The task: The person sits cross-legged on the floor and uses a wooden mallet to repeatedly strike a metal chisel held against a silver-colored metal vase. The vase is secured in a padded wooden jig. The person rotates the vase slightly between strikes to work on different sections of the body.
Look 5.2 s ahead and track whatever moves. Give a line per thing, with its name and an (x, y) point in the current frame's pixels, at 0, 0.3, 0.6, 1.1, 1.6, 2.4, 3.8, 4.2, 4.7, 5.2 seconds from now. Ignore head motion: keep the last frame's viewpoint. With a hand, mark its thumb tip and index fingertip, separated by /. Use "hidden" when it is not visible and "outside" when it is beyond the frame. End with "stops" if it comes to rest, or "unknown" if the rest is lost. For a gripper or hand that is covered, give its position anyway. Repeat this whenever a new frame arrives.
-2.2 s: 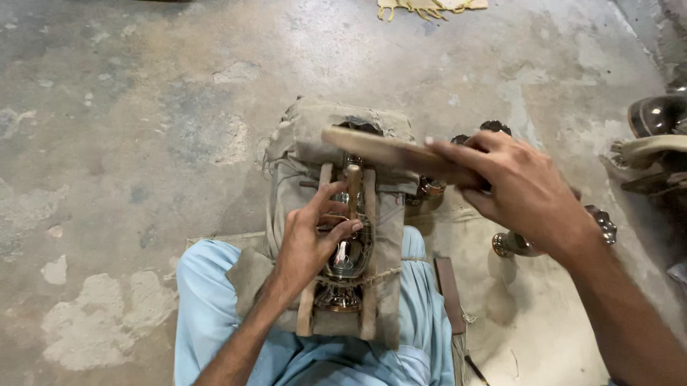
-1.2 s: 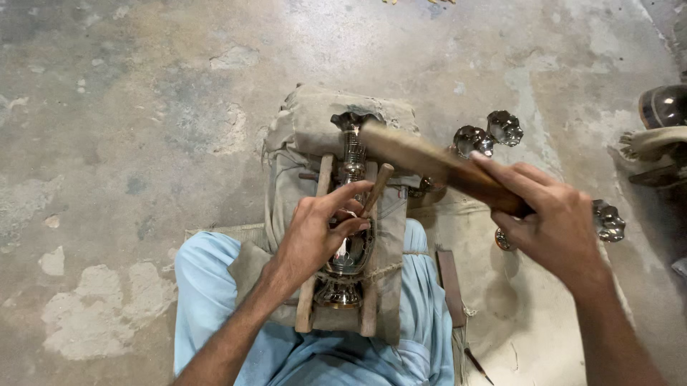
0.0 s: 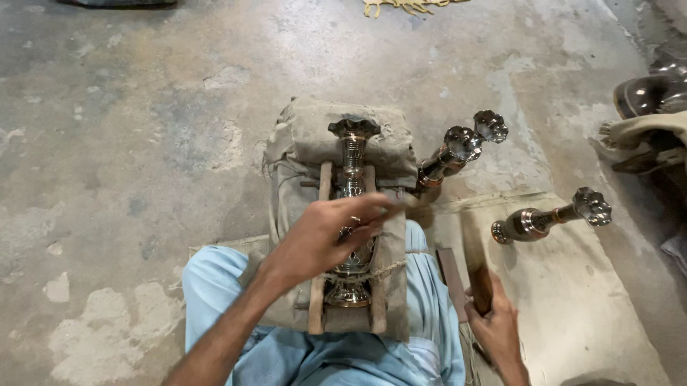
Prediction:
flat wooden mallet: (478, 268) (464, 328) (463, 352) (474, 347) (466, 345) (500, 313) (423, 250) (422, 227) (471, 219) (456, 213)
small metal chisel: (389, 211) hidden hidden hidden hidden (311, 128) (357, 200) (379, 211) (388, 219) (381, 210)
left hand: (379, 232)/(400, 204) (338, 367)/(362, 324) (332, 368)/(357, 339) (316, 376)/(339, 369) (326, 300)/(347, 315) (338, 119)/(334, 103) (355, 231)/(359, 183) (363, 235)/(377, 203) (362, 237)/(383, 213) (361, 237)/(375, 206)
right hand: (468, 302)/(479, 266) (440, 349)/(439, 334) (431, 356)/(424, 352) (435, 363)/(431, 369) (435, 358)/(436, 345) (447, 327)/(467, 302) (415, 286)/(425, 254) (420, 267)/(433, 230) (452, 258)/(473, 219) (462, 248)/(470, 201)

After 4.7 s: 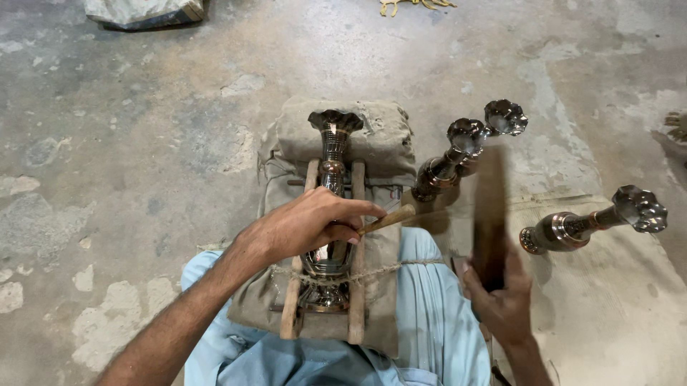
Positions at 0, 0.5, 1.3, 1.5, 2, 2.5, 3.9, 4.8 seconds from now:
flat wooden mallet: (489, 223) (466, 216) (456, 188) (435, 173) (447, 211) (443, 246) (457, 241) (487, 133)
small metal chisel: (386, 221) (378, 211) (318, 211) (317, 210) (367, 212) (374, 200) (392, 219) (359, 187)
left hand: (357, 239)/(382, 215) (355, 239)/(371, 206) (333, 232)/(314, 200) (332, 234)/(312, 200) (349, 238)/(362, 200) (354, 229)/(369, 196) (363, 233)/(390, 214) (352, 220)/(355, 181)
right hand: (467, 267)/(491, 224) (475, 256)/(482, 202) (469, 199)/(428, 161) (462, 200)/(438, 142) (480, 241)/(474, 195) (449, 298)/(460, 250) (459, 282)/(469, 256) (485, 189)/(495, 136)

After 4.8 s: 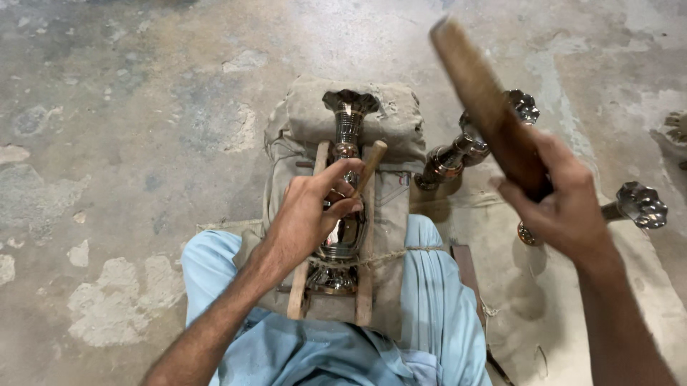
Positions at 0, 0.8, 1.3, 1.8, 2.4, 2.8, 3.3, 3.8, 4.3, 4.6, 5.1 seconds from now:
flat wooden mallet: (500, 123) (436, 109) (440, 110) (485, 174) (466, 134) (474, 141) (466, 163) (470, 183) (467, 207) (495, 207) (509, 230)
small metal chisel: (367, 172) (334, 182) (338, 187) (329, 182) (326, 184) (339, 180) (345, 178) (367, 182) (383, 192) (390, 198) (398, 206)
left hand: (359, 205)/(363, 166) (348, 207)/(330, 173) (351, 210)/(336, 175) (346, 203)/(327, 173) (343, 207)/(320, 177) (348, 205)/(334, 173) (350, 208)/(341, 171) (358, 211)/(364, 177) (364, 219)/(382, 182) (361, 223)/(386, 191) (366, 223)/(396, 197)
right hand: (493, 180)/(507, 127) (488, 155)/(461, 91) (493, 163)/(471, 92) (504, 189)/(469, 155) (489, 138)/(441, 107) (486, 154)/(447, 123) (481, 186)/(449, 141) (491, 213)/(476, 164) (482, 243)/(490, 195) (480, 248)/(509, 202) (479, 266)/(505, 229)

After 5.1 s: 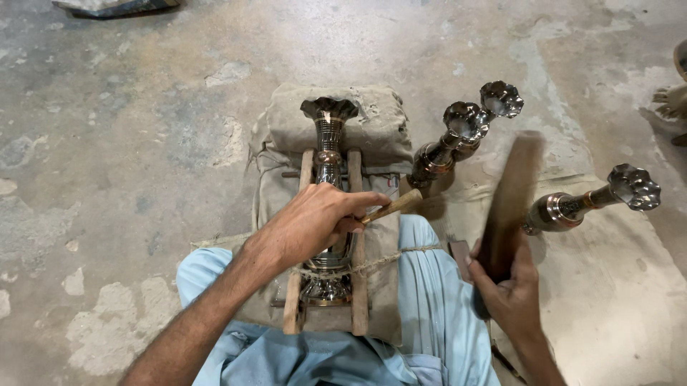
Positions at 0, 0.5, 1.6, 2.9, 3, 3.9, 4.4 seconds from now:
flat wooden mallet: (505, 223) (459, 234) (490, 187) (449, 172) (418, 155) (421, 152) (414, 136)
small metal chisel: (390, 208) (374, 192) (381, 203) (309, 214) (310, 211) (321, 205) (326, 201)
left hand: (359, 228)/(387, 199) (356, 220)/(376, 184) (352, 232)/(376, 194) (328, 231)/(301, 202) (330, 231)/(306, 200) (334, 226)/(315, 194) (336, 228)/(319, 194)
right hand: (477, 261)/(500, 222) (464, 280)/(480, 223) (471, 243)/(491, 198) (457, 165)/(397, 145) (452, 173)/(419, 119) (472, 179)/(437, 120) (471, 189)/(453, 121)

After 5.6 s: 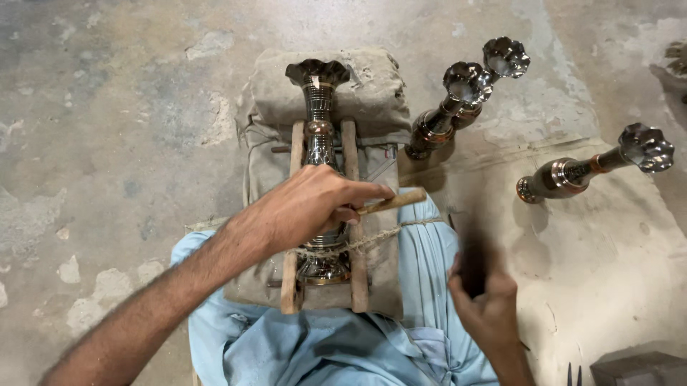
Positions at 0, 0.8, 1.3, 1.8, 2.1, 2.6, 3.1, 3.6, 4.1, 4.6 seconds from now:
flat wooden mallet: (472, 257) (452, 293) (462, 271) (451, 305) (489, 332) (456, 305) (478, 256) (533, 183) (475, 138) (436, 115)
small metal chisel: (391, 203) (405, 218) (397, 223) (398, 240) (396, 247) (398, 236) (396, 208) (372, 170) (351, 164) (317, 174)
left hand: (351, 221)/(387, 194) (359, 221)/(384, 216) (356, 225)/(390, 216) (358, 229)/(391, 226) (361, 222)/(397, 226) (352, 218)/(384, 216) (351, 219)/(392, 200) (346, 204)/(364, 161) (343, 200)/(341, 159) (334, 196)/(313, 162)
right hand: (453, 272)/(461, 251) (424, 320)/(459, 298) (428, 320)/(446, 304) (414, 321)/(444, 313) (424, 324)/(456, 317) (424, 318)/(447, 308) (460, 290)/(485, 270) (518, 220)/(536, 155) (524, 177)/(482, 108) (486, 123)/(415, 82)

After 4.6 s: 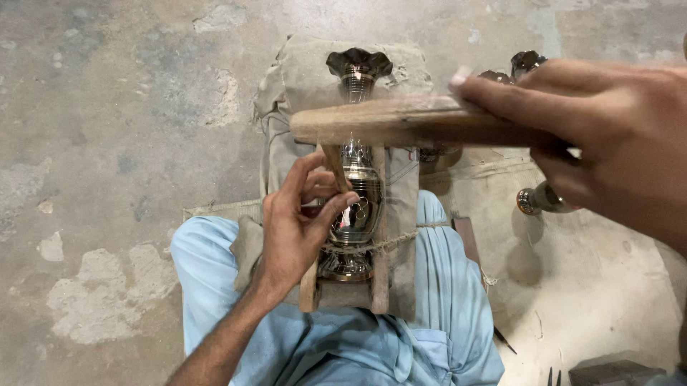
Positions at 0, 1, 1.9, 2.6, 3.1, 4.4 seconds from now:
flat wooden mallet: (472, 123) (460, 202) (465, 273) (497, 288) (463, 296) (453, 205)
small metal chisel: (337, 169) (409, 191) (409, 236) (422, 218) (417, 228) (373, 157)
left hand: (352, 193)/(334, 156) (372, 214)/(401, 186) (373, 223)/(407, 223) (386, 215)/(426, 207) (384, 214)/(418, 210) (368, 191)/(365, 150)
right hand: (520, 136)/(458, 87) (486, 241)/(488, 197) (461, 283)/(480, 266) (431, 304)/(446, 299) (418, 310)/(434, 305) (486, 241)/(490, 207)

